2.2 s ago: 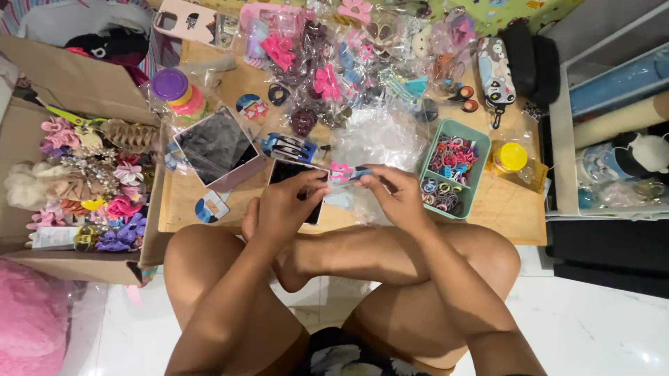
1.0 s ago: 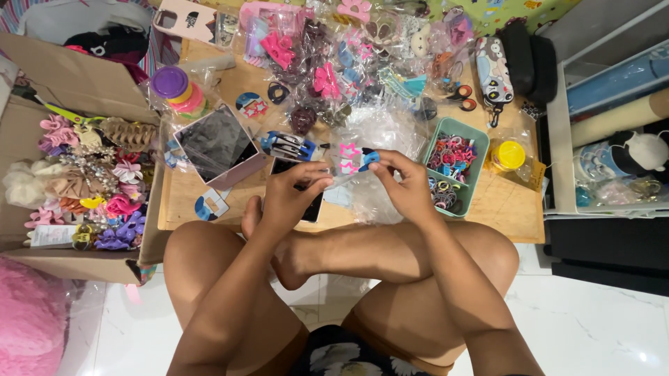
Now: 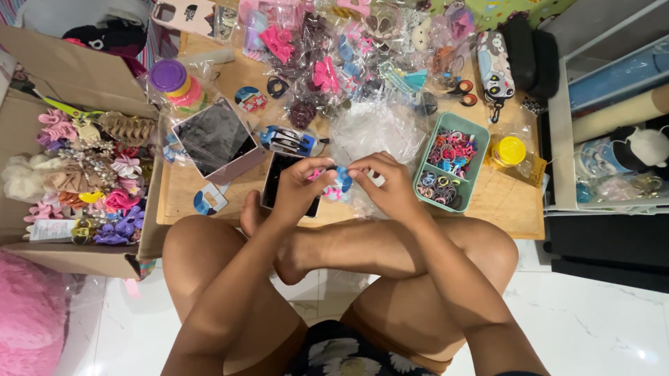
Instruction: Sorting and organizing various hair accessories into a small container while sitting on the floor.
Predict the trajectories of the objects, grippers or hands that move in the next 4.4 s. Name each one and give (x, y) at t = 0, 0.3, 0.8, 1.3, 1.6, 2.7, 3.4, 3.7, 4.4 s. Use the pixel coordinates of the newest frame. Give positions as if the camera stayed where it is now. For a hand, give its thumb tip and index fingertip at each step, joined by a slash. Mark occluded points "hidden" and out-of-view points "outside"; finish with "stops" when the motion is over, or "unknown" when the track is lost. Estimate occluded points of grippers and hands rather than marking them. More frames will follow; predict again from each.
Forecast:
packet of pink hair clips on a blue card: (334, 184) (336, 181) (356, 166) (257, 98) stops
small clear plastic bag: hidden hidden hidden hidden hidden hidden hidden (367, 152) (351, 162)
left hand: (336, 174)/(331, 159) (328, 167)/(326, 156) (341, 169)/(340, 160) (267, 110)/(266, 110) (275, 90)/(273, 83) (236, 137)/(218, 128) (341, 175)/(337, 151) (349, 168)/(348, 159) (342, 169)/(335, 151)
right hand: (350, 171)/(346, 168) (346, 173)/(348, 158) (367, 155)/(369, 145) (395, 141)/(397, 120) (456, 118)/(460, 107) (426, 142)/(430, 130) (386, 157)/(391, 143) (385, 152)/(399, 132) (355, 164)/(353, 155)

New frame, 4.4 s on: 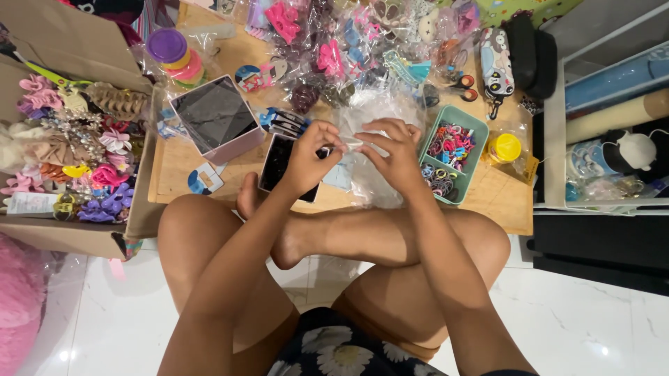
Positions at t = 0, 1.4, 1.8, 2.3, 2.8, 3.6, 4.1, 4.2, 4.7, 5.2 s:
small clear plastic bag: (352, 146) (352, 116) (340, 110) (331, 109) (288, 86) (306, 106) (310, 107) (311, 109) (292, 108) (343, 133)
small clear plastic bag: hidden hidden (401, 109) (409, 108) (460, 103) (368, 175) (370, 177) (370, 177) (375, 174) (398, 134)
left hand: (342, 153)/(336, 134) (306, 120)/(308, 108) (290, 109)/(292, 102) (290, 109)/(280, 99) (256, 95)/(246, 85) (285, 116)/(285, 97) (307, 116)/(310, 113) (302, 115)/(305, 111) (280, 102)/(281, 101) (342, 144)/(333, 123)
right hand: (356, 148)/(354, 138) (438, 110)/(435, 108) (444, 111)/(442, 108) (453, 112)/(450, 106) (485, 111)/(480, 112) (351, 165)/(350, 142) (365, 159)/(371, 157) (364, 158)/(372, 158) (369, 151)/(376, 153) (421, 119)/(419, 116)

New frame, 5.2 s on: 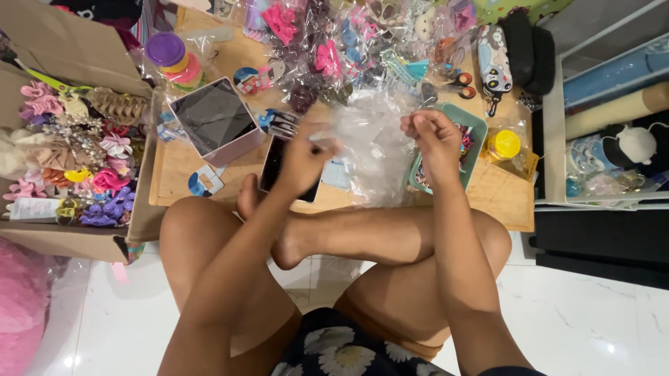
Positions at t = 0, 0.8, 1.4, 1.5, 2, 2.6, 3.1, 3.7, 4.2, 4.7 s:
small clear plastic bag: (340, 131) (349, 144) (343, 123) (343, 122) (368, 128) (354, 164) (358, 164) (345, 165) stops
small clear plastic bag: (395, 131) (398, 192) (384, 187) hidden hidden hidden hidden hidden hidden hidden
left hand: (340, 142)/(330, 121) (335, 137)/(333, 126) (325, 128)/(315, 109) (325, 129)/(315, 109) (328, 132)/(313, 107) (349, 157)/(340, 123) (365, 170)/(353, 138) (342, 165)/(333, 116) (339, 163)/(338, 123) (337, 150)/(332, 126)
right hand: (418, 115)/(415, 112) (381, 174)/(389, 153) (401, 190)/(390, 176) (398, 174)/(390, 166) (419, 127)/(422, 122) (354, 155)/(355, 150) (365, 148)/(368, 150) (350, 167)/(344, 150) (357, 155)/(355, 151) (360, 156)/(346, 144)

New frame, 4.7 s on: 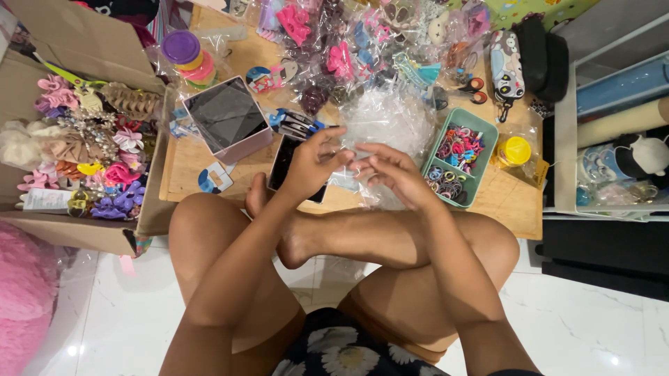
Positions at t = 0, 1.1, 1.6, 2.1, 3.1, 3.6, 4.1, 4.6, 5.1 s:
small clear plastic bag: (358, 167) (358, 176) (353, 231) (290, 150) (312, 147) (321, 151) (321, 155) (323, 155) (311, 141)
left hand: (347, 151)/(343, 127) (348, 143)/(365, 137) (366, 226)/(367, 225) (306, 173)/(305, 144) (314, 150)/(309, 122) (335, 169)/(331, 140) (340, 167)/(335, 145) (336, 164)/(335, 146) (330, 152)/(323, 129)
right hand: (371, 158)/(356, 146) (378, 167)/(339, 163) (366, 239)/(356, 239) (386, 152)/(372, 141) (329, 156)/(327, 147) (334, 146)/(330, 136) (324, 163)/(324, 155) (330, 151)/(333, 163) (323, 133)/(330, 144)

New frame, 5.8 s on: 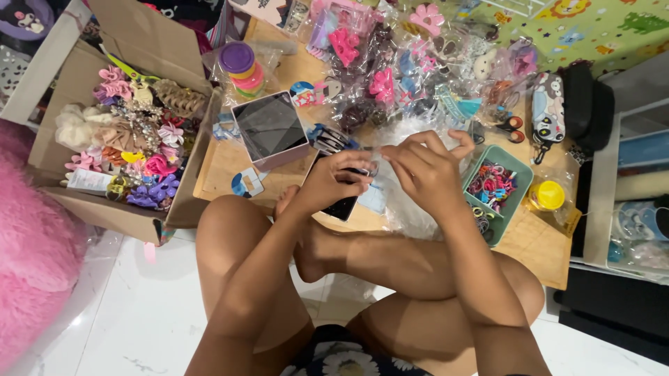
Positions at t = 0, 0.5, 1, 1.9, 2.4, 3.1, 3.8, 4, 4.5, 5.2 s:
small clear plastic bag: (364, 165) (358, 136) (353, 159) (358, 175) (355, 169) (333, 165) (351, 167) (350, 168) (351, 169) (330, 158)
left hand: (366, 189)/(368, 155) (350, 155)/(356, 145) (339, 154)/(333, 138) (366, 190)/(369, 181) (362, 180)/(359, 173) (348, 166)/(343, 160) (350, 173)/(348, 171) (351, 174)/(348, 172) (357, 172)/(355, 164) (345, 160)/(341, 151)
right hand: (388, 149)/(383, 155) (424, 153)/(448, 120) (341, 199)/(348, 179) (369, 179)/(367, 163) (401, 151)/(382, 145) (348, 192)/(351, 191) (372, 165)/(368, 164) (368, 167)/(363, 166) (359, 172)/(361, 176) (350, 195)/(351, 180)

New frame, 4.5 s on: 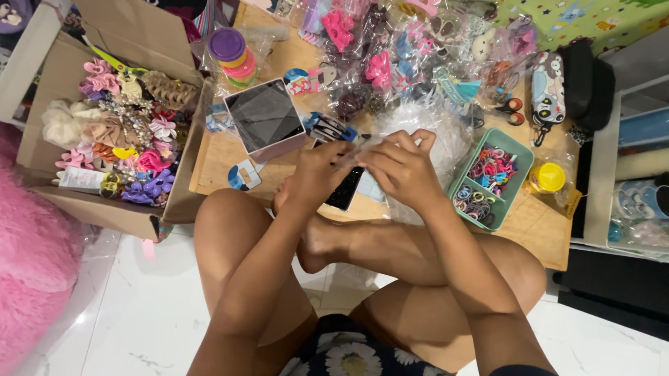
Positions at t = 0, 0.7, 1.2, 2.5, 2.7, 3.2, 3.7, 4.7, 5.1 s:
small clear plastic bag: (350, 155) (328, 145) (336, 146) (325, 141) (327, 141) (351, 157) (328, 143) (356, 159) (320, 140)
left hand: (357, 158)/(354, 149) (344, 146)/(339, 137) (338, 151)/(337, 142) (341, 146)/(337, 140) (337, 145)/(332, 139) (353, 165)/(352, 157) (345, 146)/(339, 139) (361, 165)/(357, 162) (339, 140)/(331, 134)
right hand: (359, 157)/(361, 161) (349, 182)/(350, 167) (367, 162)/(368, 156) (341, 177)/(341, 173) (352, 163)/(347, 159) (364, 154)/(362, 148) (374, 190)/(377, 183) (372, 147)/(369, 147) (340, 182)/(338, 173)

